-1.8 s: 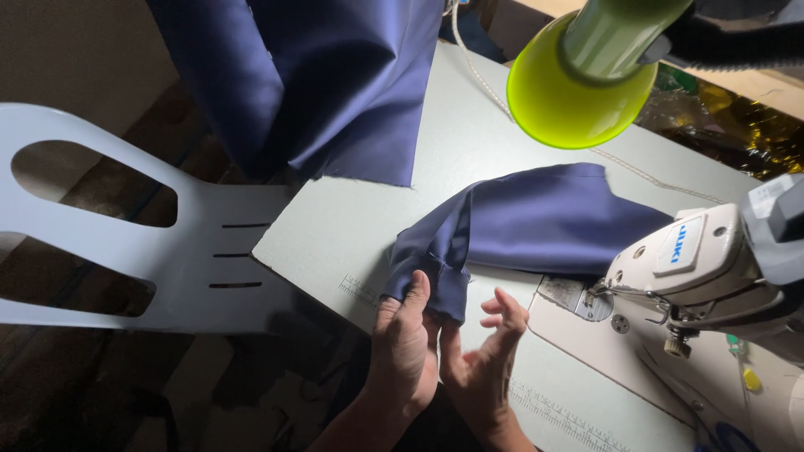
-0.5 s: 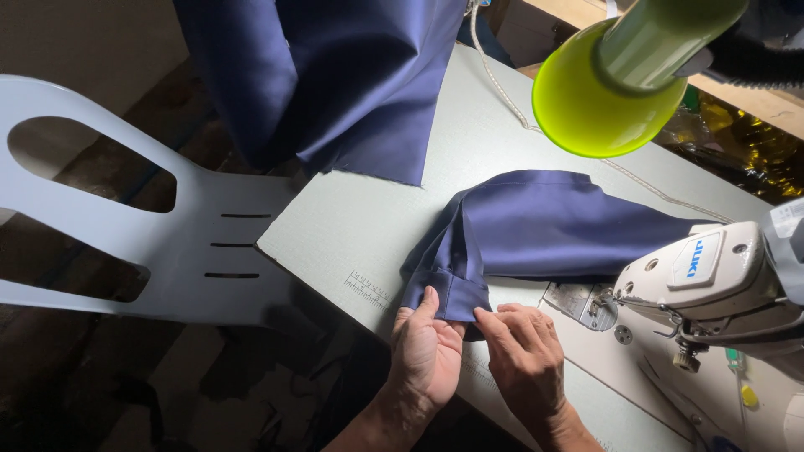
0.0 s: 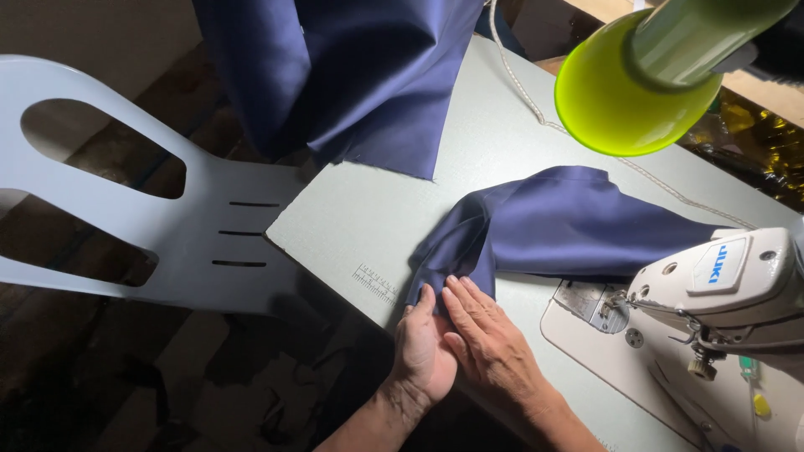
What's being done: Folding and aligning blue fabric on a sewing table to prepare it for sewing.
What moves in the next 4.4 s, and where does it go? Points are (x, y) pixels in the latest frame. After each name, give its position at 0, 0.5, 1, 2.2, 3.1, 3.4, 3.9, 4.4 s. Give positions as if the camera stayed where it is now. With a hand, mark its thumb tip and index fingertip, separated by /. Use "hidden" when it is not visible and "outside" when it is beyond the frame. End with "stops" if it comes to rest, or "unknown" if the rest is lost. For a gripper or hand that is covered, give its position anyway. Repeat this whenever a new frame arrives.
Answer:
navy blue satin sleeve: (546, 229) (545, 232) (565, 257) (552, 238) (551, 235) (550, 235) (541, 228) (540, 228)
left hand: (426, 283)/(469, 281) (434, 338)/(446, 341) (476, 238)/(481, 241) (439, 291)/(441, 302) (455, 281)/(452, 284) (454, 303)/(451, 316) (451, 340)/(458, 304) (451, 347)/(450, 316)
right hand: (447, 336)/(446, 291) (446, 339)/(432, 303) (460, 352)/(445, 308) (487, 348)/(506, 294) (482, 290)/(496, 295) (481, 291)/(495, 293) (468, 281)/(466, 281) (457, 317)/(459, 299)

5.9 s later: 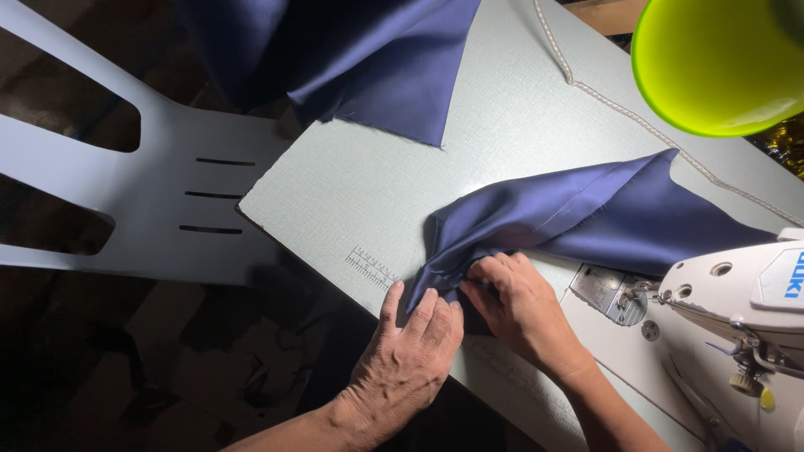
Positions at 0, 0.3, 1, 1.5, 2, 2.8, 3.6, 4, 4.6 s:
navy blue satin sleeve: (565, 211) (565, 207) (566, 203) (562, 208) (561, 210) (559, 205) (554, 199) (551, 204) (530, 221)
left hand: (445, 339)/(453, 300) (444, 345)/(453, 298) (447, 340)/(455, 296) (438, 312)/(448, 301) (431, 299)/(436, 306) (459, 334)/(457, 308) (448, 378)/(456, 315) (453, 365)/(454, 316) (368, 292)/(385, 293)
right hand: (464, 286)/(473, 285) (465, 289)/(472, 285) (472, 275)/(473, 275) (464, 286)/(465, 283) (468, 308)/(470, 291) (479, 321)/(481, 318) (473, 305)/(485, 296) (469, 285)/(491, 292) (434, 315)/(430, 292)

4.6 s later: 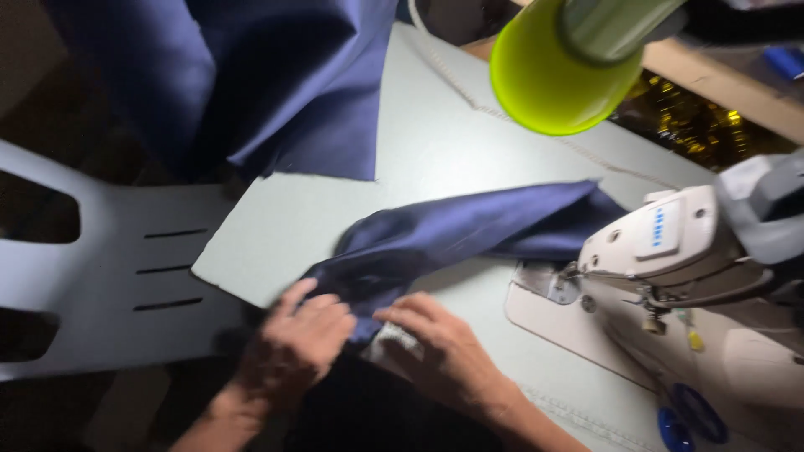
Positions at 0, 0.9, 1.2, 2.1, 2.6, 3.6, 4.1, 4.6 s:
navy blue satin sleeve: (459, 232) (333, 211) (313, 234) (354, 269) (345, 289) (448, 220) (436, 219) (441, 217)
left hand: (330, 325)/(346, 323) (119, 326)/(135, 309) (98, 339)/(116, 321) (90, 321)/(105, 316) (136, 300)/(122, 326) (299, 293)/(279, 290) (318, 310)/(331, 306) (333, 328)/(341, 309)
right hand: (394, 334)/(386, 313) (475, 154)/(492, 119) (510, 166)/(515, 187) (552, 215)/(555, 218) (502, 266)/(513, 270) (375, 289)/(371, 283) (368, 293)/(352, 285) (363, 300)/(379, 273)

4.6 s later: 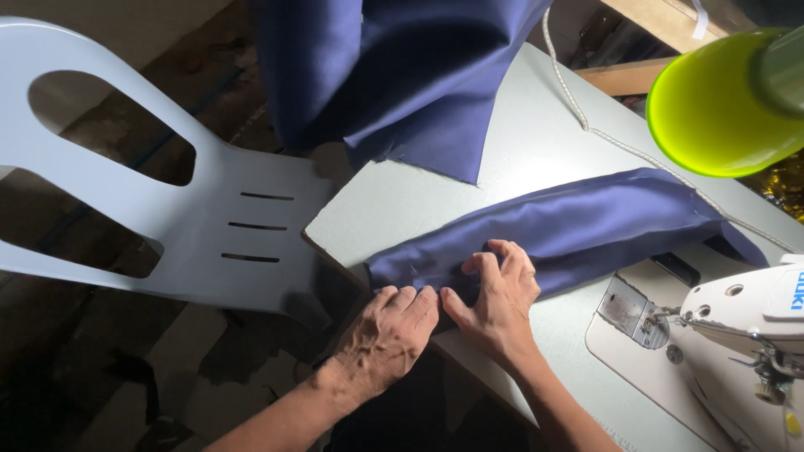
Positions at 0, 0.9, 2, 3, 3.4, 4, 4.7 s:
navy blue satin sleeve: (546, 232) (537, 226) (549, 229) (538, 225) (533, 229) (533, 227) (516, 228)
left hand: (425, 313)/(433, 298) (438, 329)/(443, 294) (481, 342)/(474, 282) (495, 350)/(473, 286) (513, 330)/(492, 283) (516, 338)/(502, 279) (518, 331)/(500, 267)
right hand: (446, 294)/(466, 273) (467, 289)/(483, 252) (496, 277)/(516, 292) (502, 275)/(524, 267) (522, 266)/(538, 259) (508, 270)/(544, 256) (535, 251)/(550, 243)

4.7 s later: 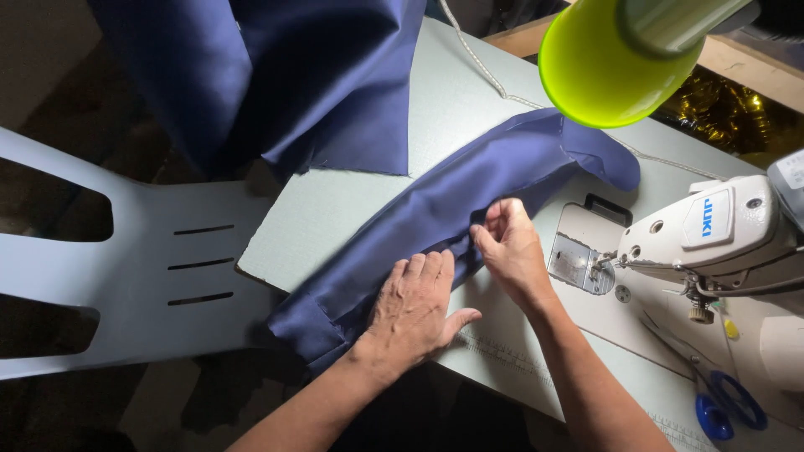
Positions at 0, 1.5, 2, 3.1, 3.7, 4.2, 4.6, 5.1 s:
navy blue satin sleeve: (452, 213) (442, 224) (443, 227) (424, 227) (423, 227) (413, 227) stops
left hand: (474, 315)/(443, 256) (468, 326)/(440, 269) (469, 327)/(441, 267) (460, 322)/(440, 259) (464, 318)/(442, 257) stops
right hand: (476, 231)/(489, 220) (447, 261)/(460, 239) (466, 250)/(470, 225) (471, 225)/(478, 225) (472, 234)/(484, 214) (419, 203)/(426, 199) (439, 217)/(442, 211) (443, 239)/(460, 214)

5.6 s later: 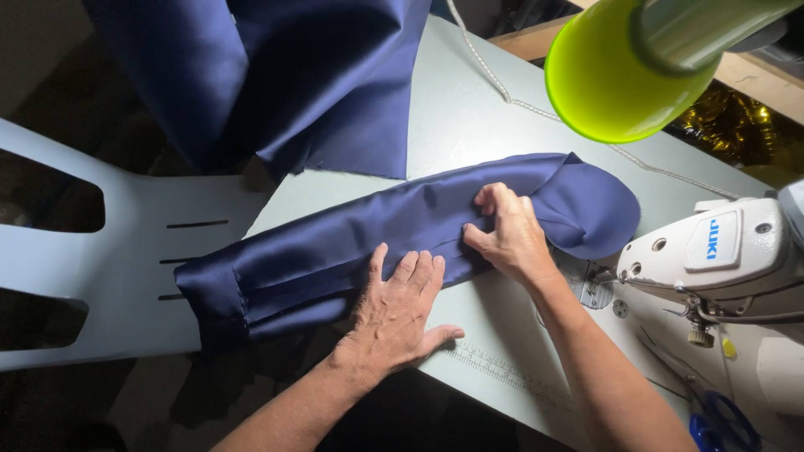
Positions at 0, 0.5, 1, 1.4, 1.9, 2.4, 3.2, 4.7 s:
navy blue satin sleeve: (408, 232) (403, 229) (394, 236) (389, 235) (394, 236) (397, 239) (392, 241) (402, 246)
left hand: (466, 334)/(439, 265) (475, 308)/(454, 246) (482, 304)/(460, 243) (481, 303)/(467, 241) (480, 297)/(466, 240) (489, 302)/(474, 246) (488, 201)/(480, 189) (456, 233)/(478, 184)
right hand: (463, 236)/(477, 209) (523, 234)/(545, 222) (508, 220)/(516, 221) (508, 227)/(507, 235) (490, 230)/(485, 228) (478, 238)/(500, 221) (487, 275)/(487, 267) (496, 267)/(494, 225)

